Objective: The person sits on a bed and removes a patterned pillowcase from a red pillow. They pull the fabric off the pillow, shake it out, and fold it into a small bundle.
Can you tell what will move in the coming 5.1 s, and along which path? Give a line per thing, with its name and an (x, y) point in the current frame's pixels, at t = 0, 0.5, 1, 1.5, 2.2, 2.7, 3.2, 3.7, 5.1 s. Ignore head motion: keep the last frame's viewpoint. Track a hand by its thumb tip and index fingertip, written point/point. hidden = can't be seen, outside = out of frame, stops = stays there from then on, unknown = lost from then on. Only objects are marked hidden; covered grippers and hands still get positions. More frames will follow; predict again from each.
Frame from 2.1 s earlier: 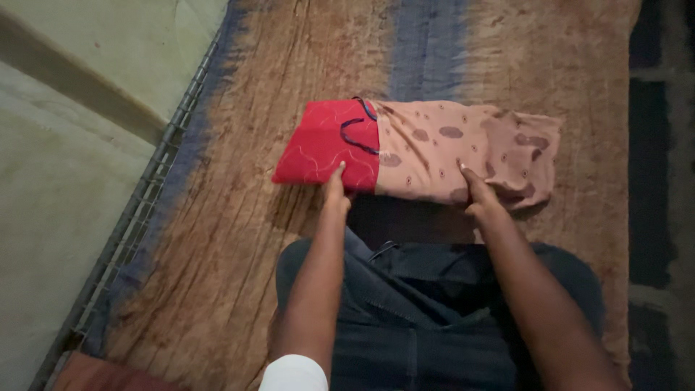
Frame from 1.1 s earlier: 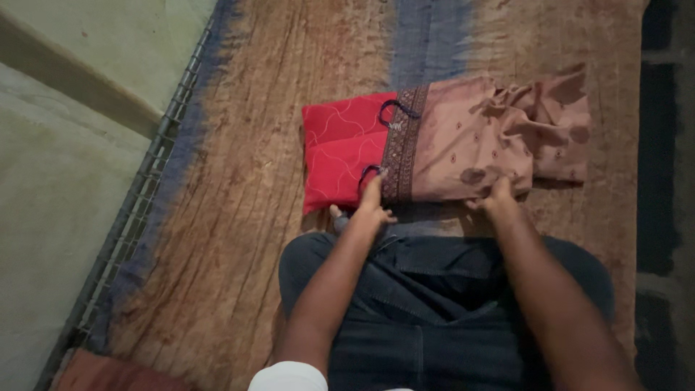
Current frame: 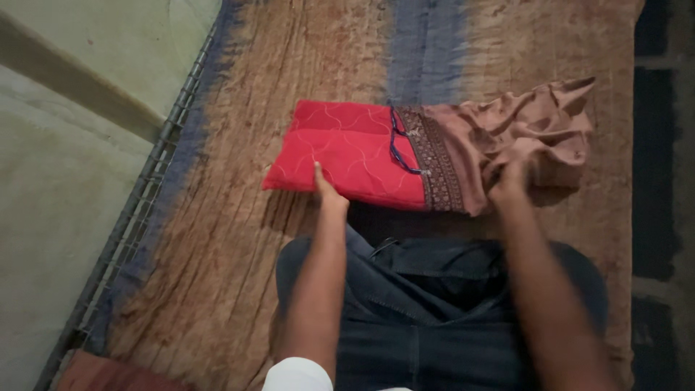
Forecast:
red pillow: (350, 152) (350, 149) (354, 137) (353, 145) (342, 154) (337, 151) (335, 159) stops
pink patterned pillowcase: (500, 150) (499, 147) (477, 135) (485, 140) (543, 146) (535, 132) (571, 158) (497, 175) (454, 171)
left hand: (314, 162)/(329, 158) (338, 156)/(341, 158) (379, 158)/(378, 146) (376, 176)/(375, 198) (301, 166)/(311, 158) (308, 162)/(305, 167) (435, 186)/(426, 172) (434, 196)/(431, 179) (386, 163)/(382, 154)
right hand: (493, 151)/(493, 148) (450, 165)/(445, 172) (522, 143)/(513, 152) (467, 173)/(455, 193) (545, 125)/(525, 127) (559, 136)/(544, 132) (604, 142)/(594, 124) (546, 175)/(534, 152) (520, 161)/(519, 151)

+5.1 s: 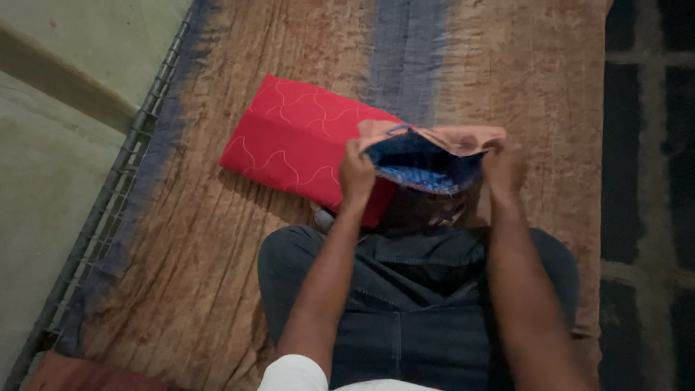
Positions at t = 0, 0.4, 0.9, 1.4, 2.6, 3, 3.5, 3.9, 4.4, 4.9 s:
red pillow: (307, 147) (307, 147) (307, 147) (307, 147) (307, 147) (307, 147) (307, 147) (307, 147) (310, 142) (342, 135)
pink patterned pillowcase: (432, 161) (432, 175) (422, 147) (435, 120) (423, 167) (426, 167) (538, 42) (436, 80) (429, 101) (444, 85)
left hand: (365, 153)/(361, 144) (350, 184)/(359, 176) (355, 183)/(357, 181) (329, 152)/(331, 131) (345, 194)/(348, 192) (347, 185)/(357, 184) (384, 25)/(390, 1) (312, 128)/(308, 120) (240, 155)/(239, 163) (286, 180)/(286, 180)
right hand: (494, 151)/(494, 140) (522, 176)/(512, 164) (510, 181)/(497, 181) (528, 155)/(520, 140) (505, 173)/(498, 169) (497, 197)/(485, 195) (585, 106)/(587, 86) (432, 165)/(434, 154) (387, 199)/(384, 199) (474, 148)/(456, 144)

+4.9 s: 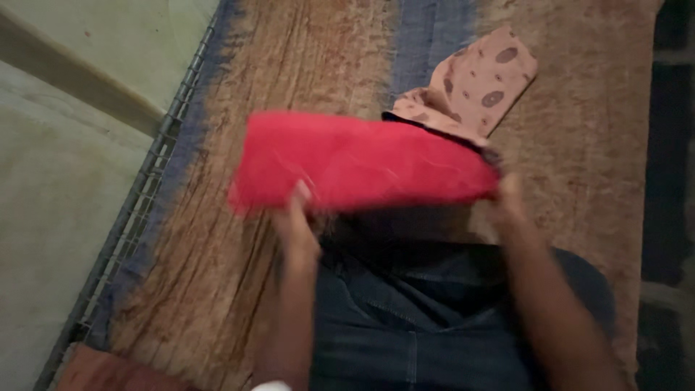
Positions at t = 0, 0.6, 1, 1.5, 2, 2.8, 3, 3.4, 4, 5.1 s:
red pillow: (358, 161) (420, 284) (416, 276) (408, 302) (407, 289) stops
pink patterned pillowcase: (469, 92) (465, 103) (465, 100) (463, 108) (462, 106) (445, 128) (442, 136) (432, 153) (417, 154) (431, 159)
left hand: (303, 192)/(302, 191) (368, 237)/(366, 222) (371, 219)/(357, 205) (349, 277)/(322, 261) (409, 170)/(401, 150) (366, 121)/(377, 124) (374, 128)/(392, 136) (374, 181)/(382, 162) (349, 177)/(354, 170) (327, 123)/(348, 119)
right hand: (500, 159)/(481, 153) (544, 161)/(550, 160) (536, 144)/(537, 144) (511, 135)/(508, 136) (503, 144)/(504, 145) (522, 135)/(520, 135) (549, 127)/(539, 124) (480, 195)/(479, 182) (487, 172)/(481, 160) (530, 138)/(509, 132)

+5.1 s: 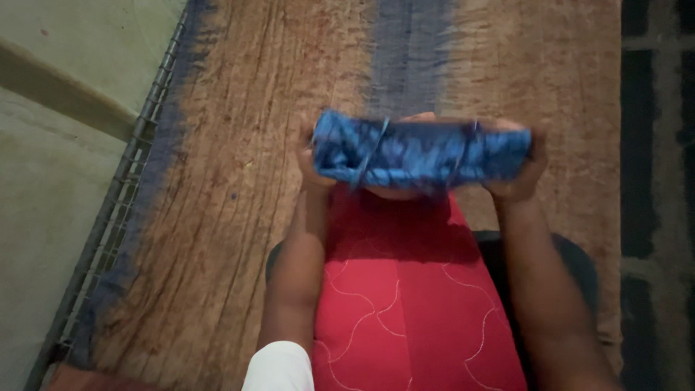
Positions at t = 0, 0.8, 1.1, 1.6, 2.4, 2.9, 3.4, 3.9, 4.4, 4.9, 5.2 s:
pink patterned pillowcase: (421, 154) (464, 192) (518, 233) (401, 169) (403, 173) (394, 171) (450, 141) (446, 174) (425, 168) (470, 148) (452, 133)
left hand: (315, 121)/(337, 116) (501, 297)/(508, 290) (504, 361)/(494, 362) (327, 124)/(331, 132) (385, 162)/(383, 173) (454, 265)/(449, 271) (436, 197)/(430, 209) (425, 190)/(427, 160) (409, 160)/(405, 157) (374, 167)/(359, 144) (361, 128)/(357, 115)
right hand: (517, 130)/(496, 125) (444, 172)/(435, 158) (479, 164)/(478, 145) (468, 177)/(461, 165) (456, 133)/(439, 146) (405, 163)/(416, 161) (491, 130)/(489, 123) (484, 148)/(484, 141) (447, 173)/(448, 127) (547, 119)/(565, 110) (564, 136)/(572, 110)

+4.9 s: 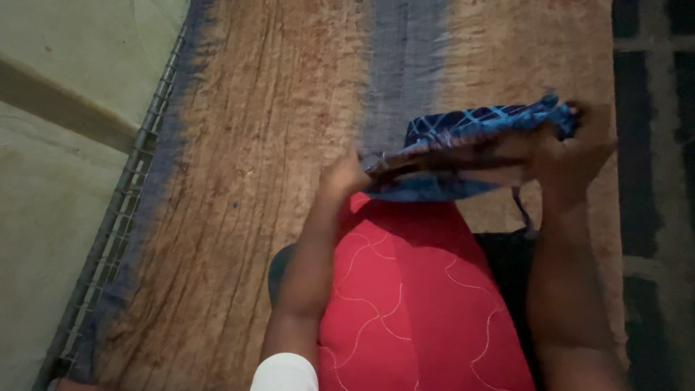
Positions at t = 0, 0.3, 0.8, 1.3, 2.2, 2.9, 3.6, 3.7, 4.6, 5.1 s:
pink patterned pillowcase: (467, 150) (449, 136) (418, 129) (414, 138) (398, 139) (422, 154) (463, 173) (459, 177) (488, 167) (439, 174)
left hand: (373, 171)/(357, 148) (359, 133)/(354, 120) (328, 129)/(326, 119) (340, 171)/(337, 167) (342, 160)/(342, 150) (360, 159)/(372, 162) (420, 210)/(434, 185) (410, 189)/(419, 164) (418, 200)/(426, 193) (380, 183)/(371, 176)
right hand: (542, 119)/(559, 110) (559, 135)/(566, 109) (527, 132)/(519, 121) (457, 181)/(459, 166) (446, 172)/(443, 142) (482, 132)/(462, 140) (494, 146)/(488, 131) (512, 138)/(507, 122) (478, 162)/(470, 148) (546, 120)/(538, 106)

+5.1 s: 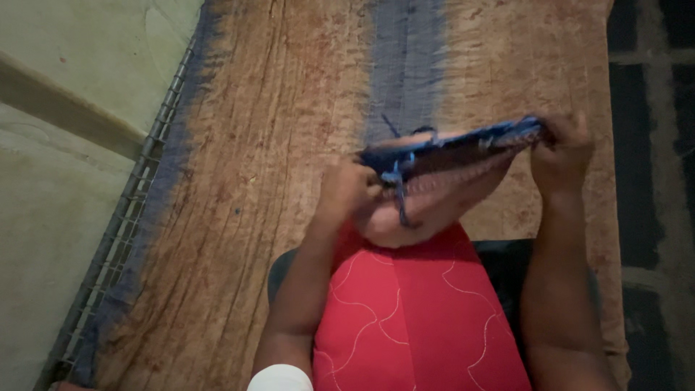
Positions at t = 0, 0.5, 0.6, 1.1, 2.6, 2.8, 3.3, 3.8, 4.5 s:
pink patterned pillowcase: (434, 182) (420, 140) (412, 170) (409, 175) (397, 172) (406, 143) (405, 158) (411, 120) (418, 169)
left hand: (378, 191)/(369, 185) (362, 194)/(356, 185) (363, 207)/(356, 200) (355, 201)/(342, 186) (331, 188)/(331, 174) (312, 161)/(304, 149) (331, 195)/(337, 192) (303, 144)/(302, 133) (310, 184)/(321, 177)
right hand: (537, 130)/(528, 116) (508, 177)/(490, 168) (490, 191)/(478, 187) (451, 205)/(452, 190) (477, 200)/(469, 191) (492, 142)/(491, 133) (476, 187)/(465, 181) (516, 137)/(520, 115) (529, 154)/(511, 147)

